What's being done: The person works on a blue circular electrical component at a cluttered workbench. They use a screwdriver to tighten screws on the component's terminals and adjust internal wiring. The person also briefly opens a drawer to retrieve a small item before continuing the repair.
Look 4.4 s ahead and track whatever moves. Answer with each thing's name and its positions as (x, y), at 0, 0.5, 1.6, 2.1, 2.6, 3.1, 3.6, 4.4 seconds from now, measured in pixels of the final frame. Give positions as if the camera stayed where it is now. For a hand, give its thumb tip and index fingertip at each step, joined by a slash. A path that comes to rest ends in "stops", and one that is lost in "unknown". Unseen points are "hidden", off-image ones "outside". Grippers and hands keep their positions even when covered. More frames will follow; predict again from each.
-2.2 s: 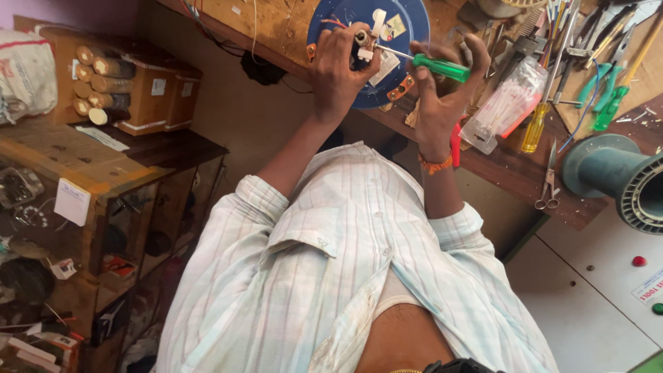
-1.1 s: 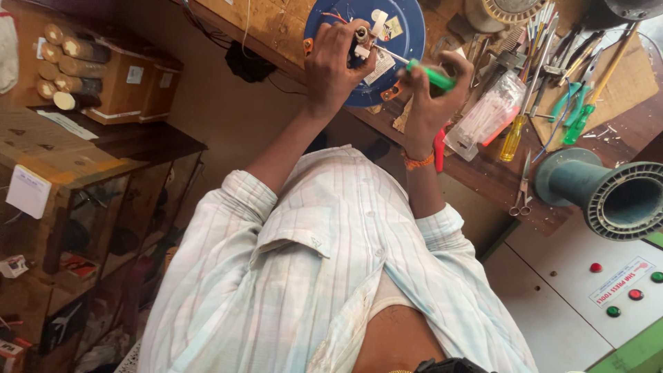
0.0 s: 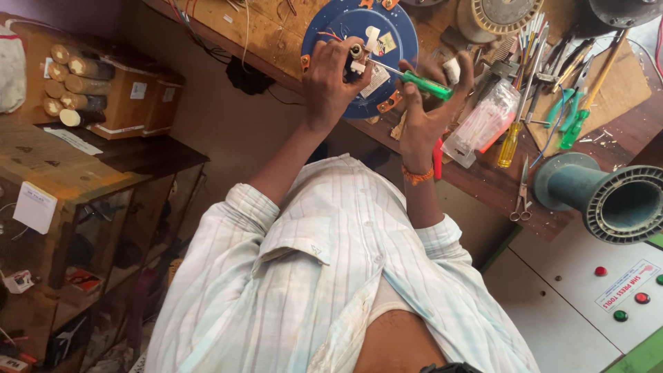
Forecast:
green-handled screwdriver: (410, 78) (408, 75) (412, 71) (405, 78) (401, 84) (399, 94) (404, 94) (396, 93)
left hand: (369, 59)/(357, 38) (363, 56)/(352, 36) (362, 59)/(343, 38) (364, 62)/(356, 40) (370, 63)/(363, 39) stops
right hand: (406, 81)/(451, 59) (401, 71)/(433, 57) (405, 77)/(452, 42) (407, 79)/(435, 59) (407, 95)/(401, 74) (409, 92)/(394, 79) (408, 94)/(410, 76) (401, 96)/(394, 83)

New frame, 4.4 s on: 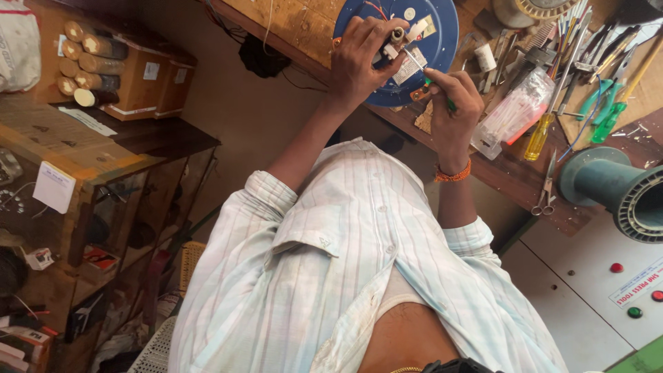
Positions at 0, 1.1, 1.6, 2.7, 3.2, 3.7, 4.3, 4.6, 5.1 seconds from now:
green-handled screwdriver: (429, 80) (426, 90) (446, 96) hidden hidden hidden hidden hidden hidden
red-handled paintbrush: hidden hidden hidden (487, 107) (425, 91) (433, 91) (449, 113) (433, 121) (500, 101)
left hand: (405, 51)/(404, 23) (404, 60)/(396, 31) (394, 60)/(393, 33) (397, 54)/(390, 31) (398, 51)/(391, 30) (396, 62)/(391, 42) (400, 66)/(389, 50) stops
right hand: (433, 83)/(428, 69) (435, 84)/(418, 73) (450, 107)/(471, 88) (491, 134)/(497, 110) (446, 124)/(455, 82) (445, 137)/(463, 88) (454, 150)/(464, 120) (441, 148)/(453, 120) (501, 134)/(506, 109)

